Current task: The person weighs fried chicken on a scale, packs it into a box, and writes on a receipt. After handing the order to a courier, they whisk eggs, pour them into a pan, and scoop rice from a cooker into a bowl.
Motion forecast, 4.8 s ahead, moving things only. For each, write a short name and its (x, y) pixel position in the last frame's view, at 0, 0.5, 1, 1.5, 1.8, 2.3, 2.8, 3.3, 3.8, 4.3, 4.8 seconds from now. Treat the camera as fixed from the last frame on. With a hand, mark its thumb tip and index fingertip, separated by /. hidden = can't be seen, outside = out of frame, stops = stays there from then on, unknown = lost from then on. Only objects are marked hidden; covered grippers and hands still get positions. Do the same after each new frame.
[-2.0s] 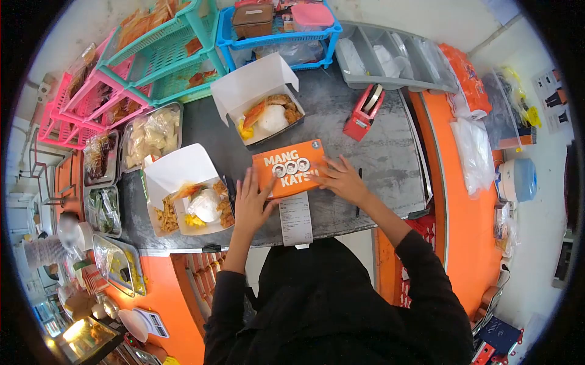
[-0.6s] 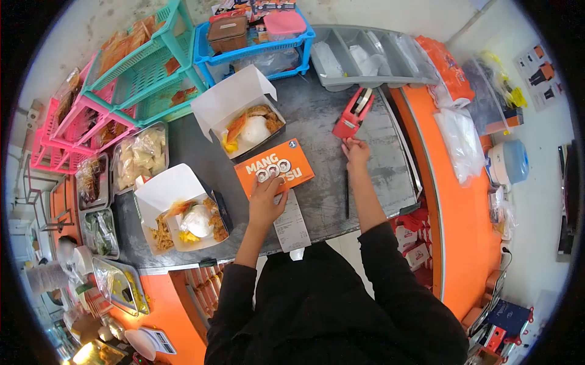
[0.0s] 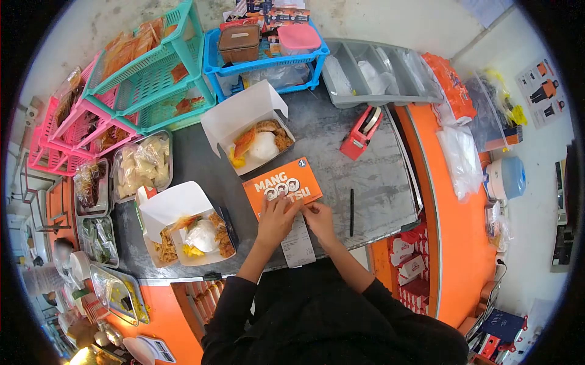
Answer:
orange Mang Katsu meal box: (282, 187) (271, 190) stops
orange Mang Katsu meal box: (254, 137) (254, 138) (284, 181) (288, 186) (288, 190) (284, 189) (286, 184) (286, 184) (284, 186) (282, 190) (282, 190)
orange Mang Katsu meal box: (193, 228) (193, 228) (193, 228) (193, 228) (193, 228) (193, 228) (193, 228) (193, 228) (193, 228) (195, 231) (234, 252)
left hand: (293, 213)/(298, 199) (232, 165)/(228, 166) (251, 214)/(244, 210) (251, 203)/(237, 183) (251, 210)/(238, 188) (272, 223)/(266, 200) (298, 214)/(292, 203) (297, 211)/(292, 204) (293, 212)/(298, 201) (154, 227)/(135, 223) (198, 264)/(182, 249)
right hand: (302, 204)/(302, 207) (296, 134)/(302, 139) (327, 181)/(331, 189) (324, 174)/(318, 163) (323, 181)/(320, 164) (319, 203)/(307, 187) (356, 152)/(372, 139) (370, 158)/(371, 155) (306, 203)/(327, 181) (208, 216)/(214, 200) (258, 254)/(255, 244)

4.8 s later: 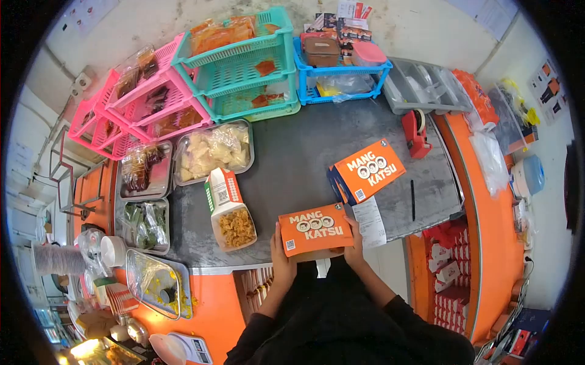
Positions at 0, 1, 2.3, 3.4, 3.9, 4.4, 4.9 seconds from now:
orange Mang Katsu meal box: (315, 233) (313, 232) (313, 230) (313, 232) (313, 231) (312, 229) (301, 203)
left hand: (284, 240)/(273, 222) (294, 258)/(294, 240) (276, 234)/(272, 221) (284, 258)/(279, 228) (298, 259)/(290, 235) (298, 253)/(297, 234) (311, 226)/(313, 218)
right hand: (347, 228)/(345, 217) (340, 252)/(332, 234) (357, 222)/(356, 207) (345, 252)/(345, 226) (339, 251)/(330, 234) (337, 249)/(326, 238) (338, 222)/(333, 209)

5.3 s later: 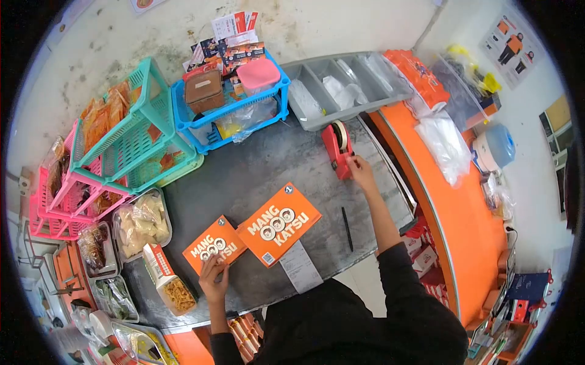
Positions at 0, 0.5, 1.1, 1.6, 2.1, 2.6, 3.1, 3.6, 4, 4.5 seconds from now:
orange Mang Katsu meal box: (214, 246) (214, 246) (215, 246) (211, 251) (206, 260) (290, 214) stops
small white fried chicken carton: (173, 287) (173, 287) (173, 287) (173, 287) (189, 284) (205, 288) (211, 302) (211, 307) (223, 303) (222, 303)
left hand: (226, 266)/(223, 266) (227, 267)/(221, 265) (224, 269)/(223, 259) (183, 287)/(166, 278) (181, 299)/(175, 292) (183, 293)/(183, 285) (230, 322)/(231, 318) (205, 323)/(198, 317) (204, 302)/(210, 294) (208, 296)/(205, 283)
right hand: (350, 160)/(349, 161) (353, 192)/(351, 191) (232, 260)/(244, 240) (229, 260)/(192, 250) (238, 279)/(175, 268) (223, 308)/(223, 285) (262, 322)/(256, 309) (235, 317)/(226, 304) (228, 303)/(233, 285) (231, 304)/(240, 285)

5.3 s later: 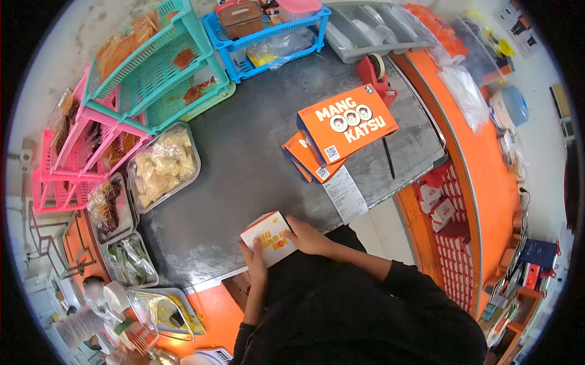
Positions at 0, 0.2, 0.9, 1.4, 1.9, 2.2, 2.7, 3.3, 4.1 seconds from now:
small white fried chicken carton: (270, 239) (285, 247) (390, 215) (414, 229) (341, 207) (361, 208) hidden hidden hidden
left hand: (253, 239)/(242, 234) (266, 244)/(259, 232) (371, 228)/(363, 227) (415, 243)/(406, 231) (337, 227)/(333, 215) (365, 242)/(349, 241) (415, 329)/(410, 323) (442, 352)/(436, 349) (494, 329)/(498, 324)
right hand: (282, 237)/(284, 222) (308, 246)/(302, 224) (396, 96)/(394, 99) (428, 223)/(419, 213) (372, 200)/(362, 193) (368, 220)/(359, 204) (392, 349)/(388, 353) outside (479, 359)/(482, 356)

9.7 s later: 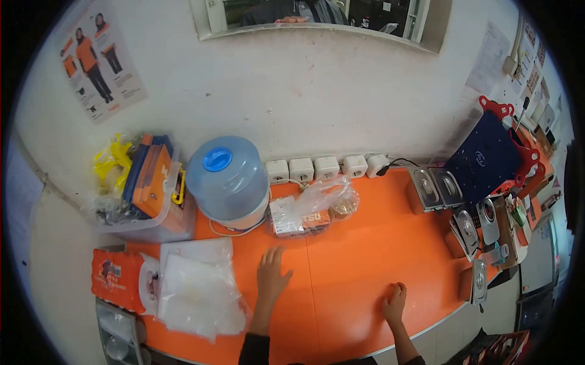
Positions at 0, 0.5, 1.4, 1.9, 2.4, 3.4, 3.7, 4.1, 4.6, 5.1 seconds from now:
left hand: (291, 270)/(282, 248) (293, 231)/(288, 212) (293, 228)/(288, 214) (293, 228)/(287, 214) (306, 326)/(304, 314) outside outside outside stops
right hand: (388, 295)/(393, 284) (387, 297)/(391, 286) (388, 298)/(392, 287) (388, 297)/(392, 287) (388, 300)/(391, 289) (382, 308)/(384, 299) (374, 314)/(378, 305) outside outside outside

